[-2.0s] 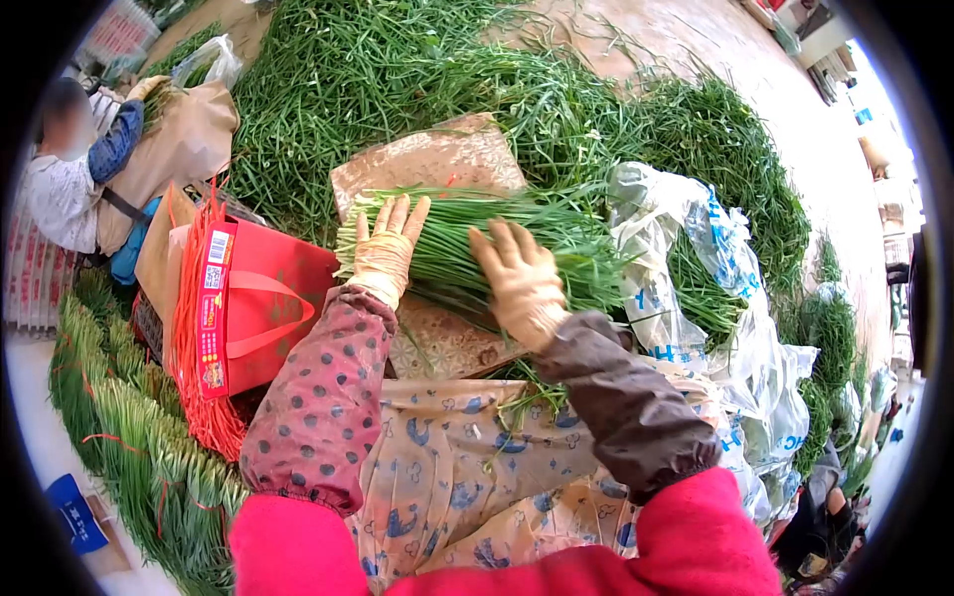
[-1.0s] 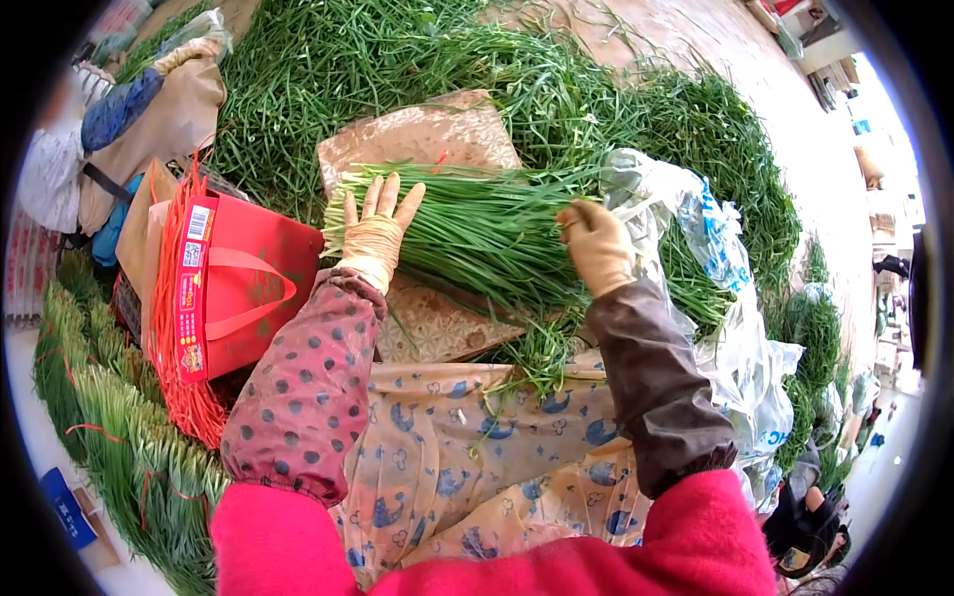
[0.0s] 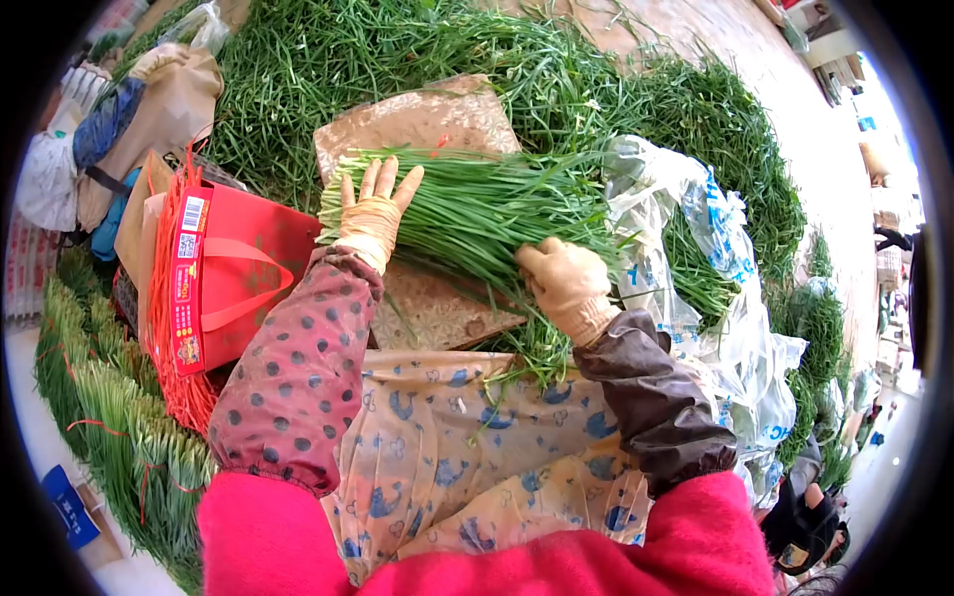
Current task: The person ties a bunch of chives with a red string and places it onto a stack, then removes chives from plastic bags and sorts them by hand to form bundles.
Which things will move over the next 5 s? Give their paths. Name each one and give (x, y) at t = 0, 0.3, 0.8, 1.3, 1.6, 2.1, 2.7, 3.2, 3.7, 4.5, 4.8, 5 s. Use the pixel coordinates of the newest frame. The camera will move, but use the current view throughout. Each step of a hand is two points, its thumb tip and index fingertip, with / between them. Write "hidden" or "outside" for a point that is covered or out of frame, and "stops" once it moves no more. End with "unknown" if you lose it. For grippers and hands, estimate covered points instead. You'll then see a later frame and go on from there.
thick bunch of green chives: (462, 216) (465, 215) (439, 212) (429, 225) (430, 222) (428, 217) (437, 216) (434, 216) (431, 217) (454, 224) stops
red tying string: (440, 146) (440, 146) (435, 139) (425, 143) (426, 139) (375, 273) (380, 267) (373, 281) (328, 288) (406, 188) stops
left hand: (382, 205)/(417, 169) (386, 207)/(418, 168) (387, 218)/(418, 169) (396, 214)/(417, 168) (398, 208)/(410, 167) (328, 236)/(312, 198) (355, 310)/(355, 277) (391, 352)/(388, 361) (325, 279)/(346, 276) (410, 193)/(409, 226) stops
right hand: (535, 273)/(528, 262) (547, 390)/(539, 384) (440, 139)/(447, 132) (424, 148)/(435, 139) (414, 161)/(423, 149) (417, 151)/(421, 146) (423, 153)/(425, 145) (423, 153)/(425, 144) (422, 156)/(423, 145) (408, 185)/(406, 175) (409, 187)/(409, 176) (406, 191)/(400, 181)

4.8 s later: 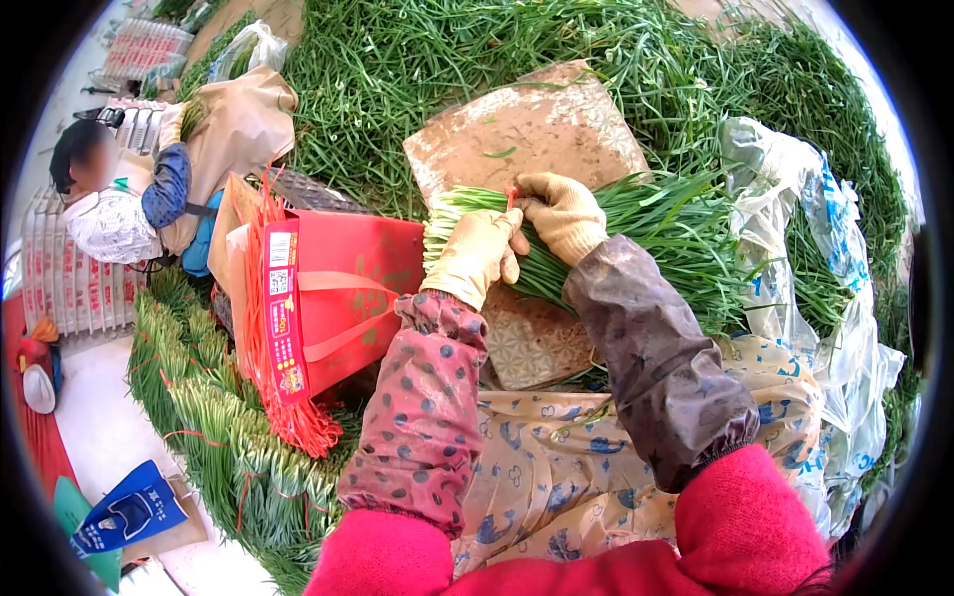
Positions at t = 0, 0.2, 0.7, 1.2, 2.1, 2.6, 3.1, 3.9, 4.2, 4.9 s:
thick bunch of green chives: (574, 243) (573, 246) (605, 244) (625, 249) (584, 263) (581, 265) (579, 262) (568, 254) (582, 169) (577, 211)
red tying string: (511, 200) (510, 202) (516, 210) (524, 226) (537, 255) (542, 254) (543, 247) (510, 219) (477, 261) (530, 240)
left hand: (517, 210)/(520, 246) (519, 209)/(522, 246) (524, 227)/(511, 220) (499, 253)/(499, 210) (529, 255)/(530, 246) (530, 255)/(532, 241) (532, 253)/(532, 241) (504, 228)/(503, 213) (464, 238)/(464, 231) (536, 215)/(531, 205)
right hand: (519, 203)/(517, 189) (517, 210)/(508, 197) (519, 195)/(522, 189) (515, 229)/(508, 214) (662, 213)/(674, 210) (630, 172)/(614, 137) (691, 143)/(719, 123) (678, 295)/(692, 236) (691, 21)/outside (664, 281)/(655, 254)

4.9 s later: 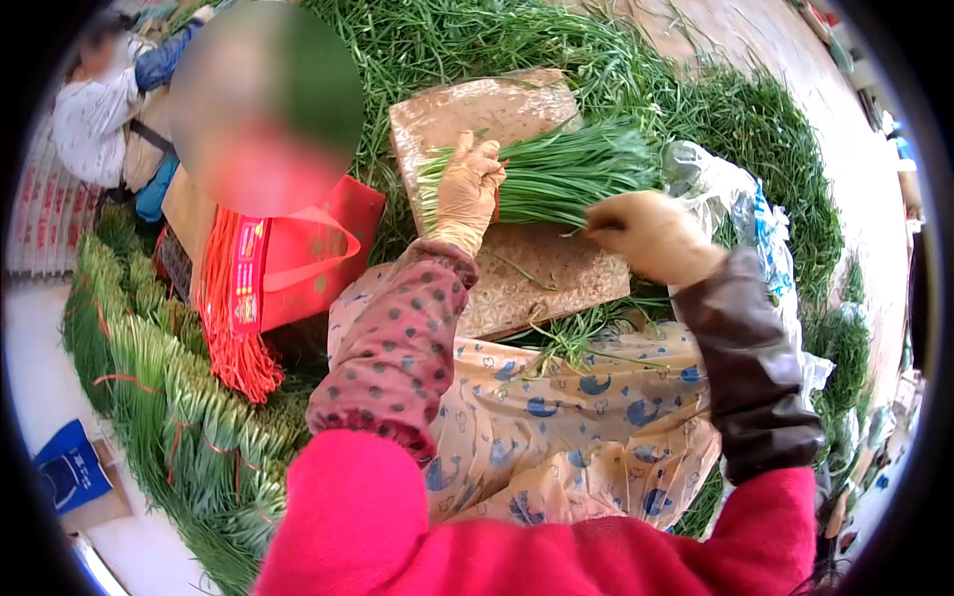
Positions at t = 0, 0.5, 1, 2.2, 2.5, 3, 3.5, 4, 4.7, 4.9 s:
thick bunch of green chives: (540, 179) (562, 175) (553, 181) (583, 243) (129, 440) (260, 576) hidden hidden hidden hidden
red tying string: (496, 198) (499, 180) (508, 231) (625, 294) (474, 475) (335, 585) hidden hidden hidden hidden
left hand: (504, 179)/(502, 169) (501, 186)/(489, 152) (478, 192)/(480, 155) (558, 275)/(545, 221) (194, 488)/(149, 463) outside (334, 574)/(311, 569) (318, 403)/(282, 362) (447, 312)/(415, 293) (456, 306)/(430, 281)
right hand: (612, 231)/(605, 212) (508, 145)/(505, 149) (509, 276)/(506, 273) (649, 209)/(647, 185) (640, 157)/(586, 135) (624, 257)/(602, 250) (630, 335)/(613, 315) (719, 480)/(722, 455) (752, 307)/(759, 282) (752, 301)/(757, 279)

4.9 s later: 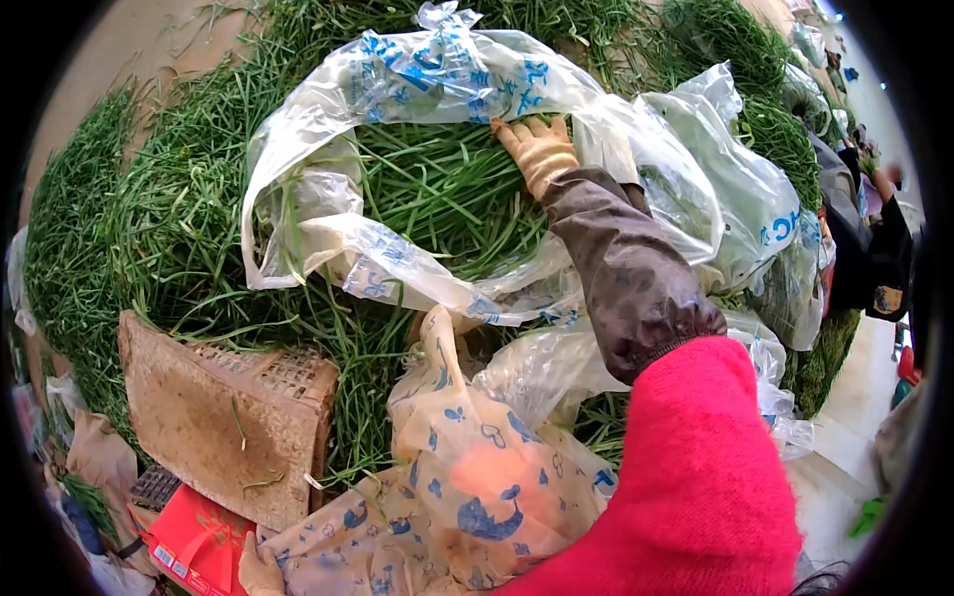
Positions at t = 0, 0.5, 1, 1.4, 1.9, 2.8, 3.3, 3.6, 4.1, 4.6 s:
small handful of green chives: (455, 149) (476, 134) (481, 105) (496, 88) (237, 345) (158, 570) (162, 504) (287, 550) (299, 588) outside
left hand: (264, 547)/(248, 536) (275, 476)/(257, 439) (306, 503)/(285, 470) (325, 509)/(303, 474) outside/(344, 504) (195, 552)/(186, 515) outside/(269, 587) outside/(320, 562) outside outside
right hand: (524, 147)/(497, 117) (542, 126)/(535, 100) (542, 116)/(533, 109) (564, 144)/(561, 142) (356, 372)/(356, 353) outside/(165, 587) (172, 580)/(156, 554) outside/(247, 589) outside (329, 497)/(318, 488)

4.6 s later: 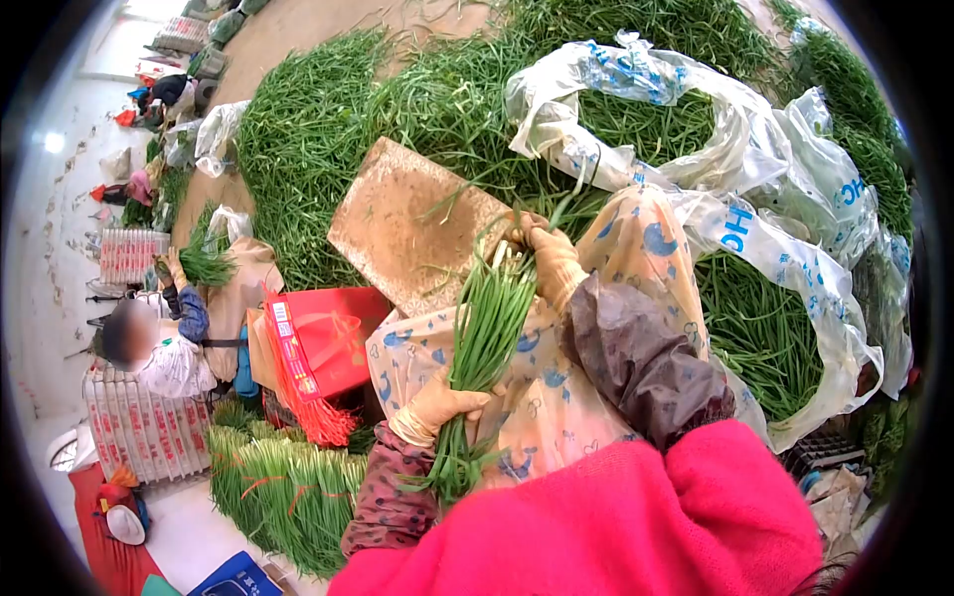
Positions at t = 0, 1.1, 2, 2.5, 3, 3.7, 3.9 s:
small handful of green chives: (477, 358) (425, 388) (432, 385) (452, 396) (441, 383) (420, 386) (423, 387)
left hand: (487, 398)/(490, 364) (405, 432)/(405, 376) (402, 424)/(418, 374) (413, 417)/(438, 378) (405, 411)/(423, 370) (435, 428)/(428, 403) (438, 429)/(438, 405)
right hand: (520, 220)/(511, 221) (519, 294)/(511, 284) (526, 300)/(520, 281) (483, 319)/(483, 311) (471, 349)/(481, 342) (465, 316)/(454, 287) (470, 292)/(461, 277)

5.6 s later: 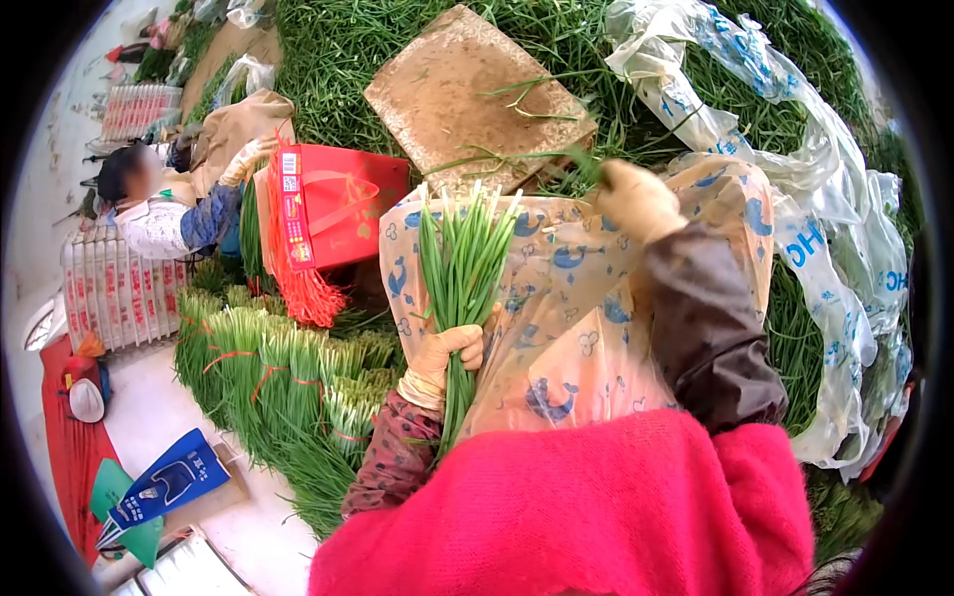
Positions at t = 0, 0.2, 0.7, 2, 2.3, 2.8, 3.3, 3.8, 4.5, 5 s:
small handful of green chives: (462, 291) (464, 290) (465, 300) (476, 287) (507, 302) (497, 294) (482, 295) (474, 298) (503, 296) (563, 19)
left hand: (476, 328)/(493, 308) (478, 327)/(489, 309) (475, 343)/(491, 322) (481, 346)/(491, 303) (498, 361)/(508, 318) (492, 358)/(510, 312) (483, 348)/(506, 310) (477, 350)/(506, 319) (506, 364)/(514, 320) (480, 337)/(477, 286)
right hand: (602, 195)/(607, 185) (531, 254)/(523, 227) (650, 121)/(637, 127) (510, 183)/(529, 132) (508, 184)/(505, 160) (531, 218)/(523, 180) (551, 234)/(540, 175) (571, 230)/(537, 168) (547, 216)/(498, 165) outside

